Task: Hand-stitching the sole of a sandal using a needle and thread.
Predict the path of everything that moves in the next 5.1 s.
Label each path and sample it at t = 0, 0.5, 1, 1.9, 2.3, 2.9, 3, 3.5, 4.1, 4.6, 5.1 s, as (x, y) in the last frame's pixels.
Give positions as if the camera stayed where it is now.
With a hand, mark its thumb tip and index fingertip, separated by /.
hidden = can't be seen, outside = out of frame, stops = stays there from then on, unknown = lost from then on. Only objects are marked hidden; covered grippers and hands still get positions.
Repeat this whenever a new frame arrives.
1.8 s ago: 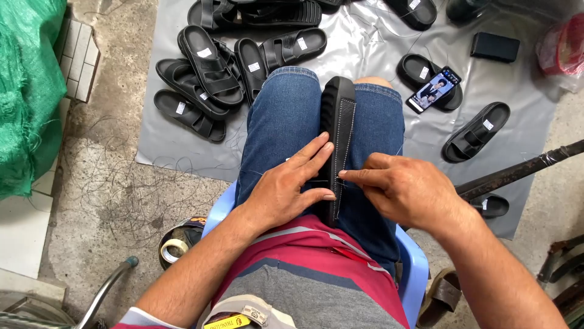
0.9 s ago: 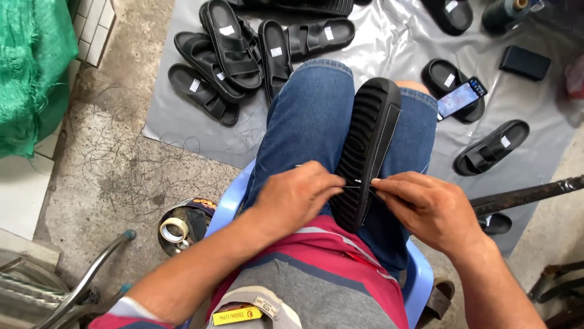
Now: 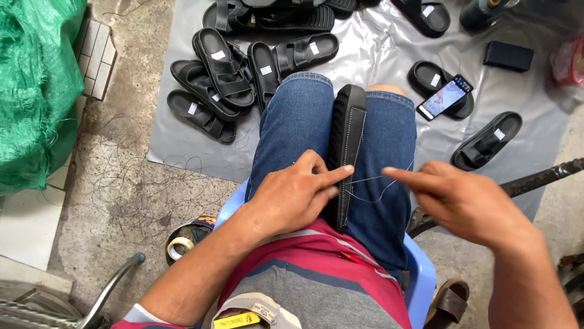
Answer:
stitching awl: (385, 175) (384, 188) (482, 158) (384, 179) (368, 166) (353, 179) (354, 178) (356, 181) (356, 180) (353, 182) (390, 175)
white thread with needle: (367, 189) (357, 188) (348, 190) (358, 181) (353, 183) (359, 188) (359, 188) (359, 188) (341, 187) (340, 185) (372, 187)
left hand: (335, 193)/(351, 169) (349, 184)/(349, 177) (330, 209)/(337, 204) (334, 196)/(343, 169) (267, 148)/(273, 173) (341, 195)/(343, 145) (342, 196)/(344, 146) (349, 197)/(350, 146) (322, 191)/(327, 187) (329, 180)/(330, 165) (359, 203)/(362, 165)
right hand: (417, 197)/(388, 171) (361, 193)/(362, 198) (480, 133)/(469, 138) (358, 176)/(361, 170) (389, 191)/(370, 164) (382, 190)/(357, 179) (382, 189)/(357, 179) (376, 191)/(360, 181) (371, 192)/(364, 180) (366, 195)/(359, 181) (419, 198)/(391, 171)

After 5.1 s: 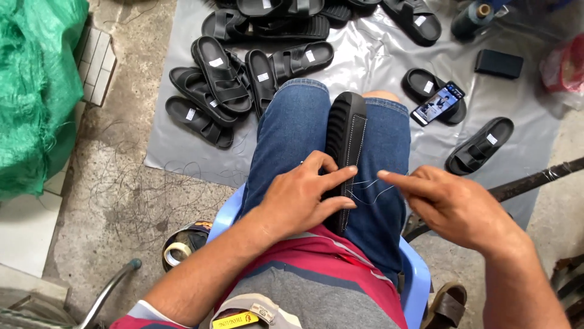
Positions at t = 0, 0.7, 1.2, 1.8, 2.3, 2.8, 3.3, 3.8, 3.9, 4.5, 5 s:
stitching awl: (381, 178) (379, 196) (378, 191) (378, 185) (403, 183) (351, 177) (351, 178) (352, 180) (352, 180) (344, 178) (341, 176)
white thread with needle: (365, 190) (347, 196) (353, 193) (354, 184) (355, 188) (354, 190) (354, 190) (354, 190) (354, 190) (354, 190) (326, 190)
left hand: (352, 205)/(354, 168) (338, 207)/(343, 203) (316, 192)/(328, 170) (337, 212)/(338, 163) (268, 160)/(272, 180) (339, 199)/(341, 148) (339, 198)/(340, 150) (344, 197)/(343, 148) (345, 198)/(344, 150) (340, 192)/(338, 142) (312, 198)/(319, 199)
right hand: (410, 200)/(383, 174) (360, 205)/(356, 201) (366, 194)/(361, 180) (355, 181)/(357, 178) (402, 203)/(398, 180) (376, 186)/(354, 175) (378, 188)/(354, 179) (375, 195)/(356, 182) (372, 192)/(355, 181) (356, 186)/(350, 178) (354, 186)/(349, 181)

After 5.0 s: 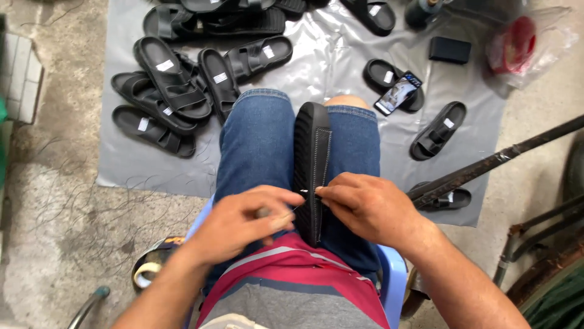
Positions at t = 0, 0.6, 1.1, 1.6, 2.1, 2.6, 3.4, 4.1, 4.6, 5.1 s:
stitching awl: (311, 191) (321, 193) (343, 197) (338, 185) (502, 150) (339, 191) (343, 192) (320, 187) stops
white thread with needle: (297, 207) (324, 203) (333, 200) (324, 200) (326, 199) (302, 200) (323, 194) (324, 195) (324, 195) (314, 195)
left hand: (283, 222)/(291, 221) (281, 204)/(318, 178) (323, 208)/(326, 202) (316, 207)/(319, 204) (304, 215)/(307, 210) (290, 221)/(296, 221) (269, 199)/(281, 190) (312, 209)/(311, 158) stops
right hand: (325, 201)/(320, 196) (351, 209)/(327, 192) (364, 209)/(339, 189) (335, 193)/(340, 202) (481, 134)/(492, 120) (324, 186)/(321, 180) (336, 204)/(332, 184) (347, 196)/(327, 188) (351, 197)/(324, 187) (342, 195)/(324, 189)

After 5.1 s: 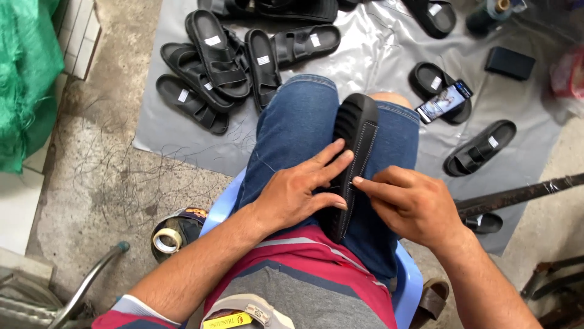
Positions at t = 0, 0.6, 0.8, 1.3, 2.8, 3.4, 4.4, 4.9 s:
stitching awl: (354, 183) (349, 181) (351, 180) (348, 178) (577, 168) (389, 181) (384, 178) (390, 179)
white thread with needle: (347, 188) (334, 185) (328, 196) (337, 183) (364, 197) (351, 196) (303, 176) (294, 184)
left hand: (348, 203)/(352, 150) (322, 193)/(328, 178) (301, 207)/(309, 206) (333, 191)/(349, 168) (338, 209)/(341, 204) (307, 261)/(329, 273) (391, 293)/(412, 286) unknown
right hand: (376, 194)/(359, 184) (366, 192)/(359, 185) (366, 189)/(360, 184) (364, 189)/(357, 181) (556, 147)/(560, 144) (364, 175)/(365, 172) (359, 173)/(359, 169) (361, 168)/(363, 167)

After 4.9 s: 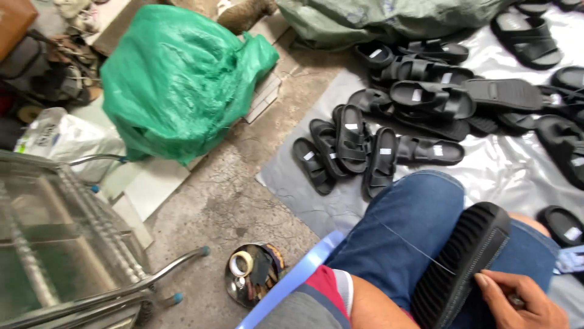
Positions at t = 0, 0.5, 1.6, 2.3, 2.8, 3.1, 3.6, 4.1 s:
black sandal with white stitching: (459, 267) (457, 266) (457, 280) (469, 272) (462, 271) stops
stitching awl: (515, 299) (511, 301) (514, 314) (470, 286) (464, 284) (464, 284) (464, 287) (458, 287)
white thread with needle: (424, 253) (419, 254) (418, 258) (473, 314) stops
right hand: (481, 275)/(484, 275) (476, 273)/(479, 273) (482, 290)/(483, 287) (504, 321)/(476, 288) (498, 311)/(467, 280) (502, 315)/(467, 281) (486, 310)/(469, 283) (482, 308)/(463, 286)

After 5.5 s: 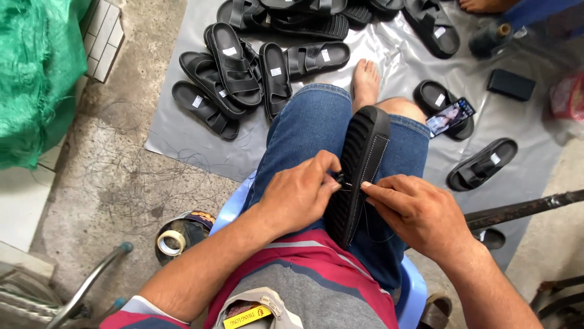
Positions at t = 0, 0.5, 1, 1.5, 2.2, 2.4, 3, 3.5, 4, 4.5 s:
stitching awl: (356, 186) (404, 186) (388, 193) (374, 202) (396, 196) (403, 189) (408, 205) (420, 209) (371, 184) (368, 183)
white thread with needle: (347, 189) (377, 191) (381, 197) (367, 211) (356, 202) (370, 190) (364, 186) (367, 195) (374, 196) (374, 196)
left hand: (336, 190)/(340, 171) (348, 197)/(370, 173) (365, 199)/(371, 194) (356, 225)/(357, 221) (332, 204)/(341, 203) (326, 238)/(340, 235) (303, 175)/(320, 166) (151, 135)/(164, 112) (343, 202)/(346, 178) (357, 203)/(351, 184)
right hand: (374, 197)/(364, 189) (431, 215)/(403, 179) (384, 220)/(387, 183) (366, 211)/(378, 220) (378, 187)/(378, 182) (377, 181)/(376, 174) (380, 200)/(377, 193) (406, 215)/(400, 202) (399, 200)/(374, 183) (398, 196)/(370, 180)

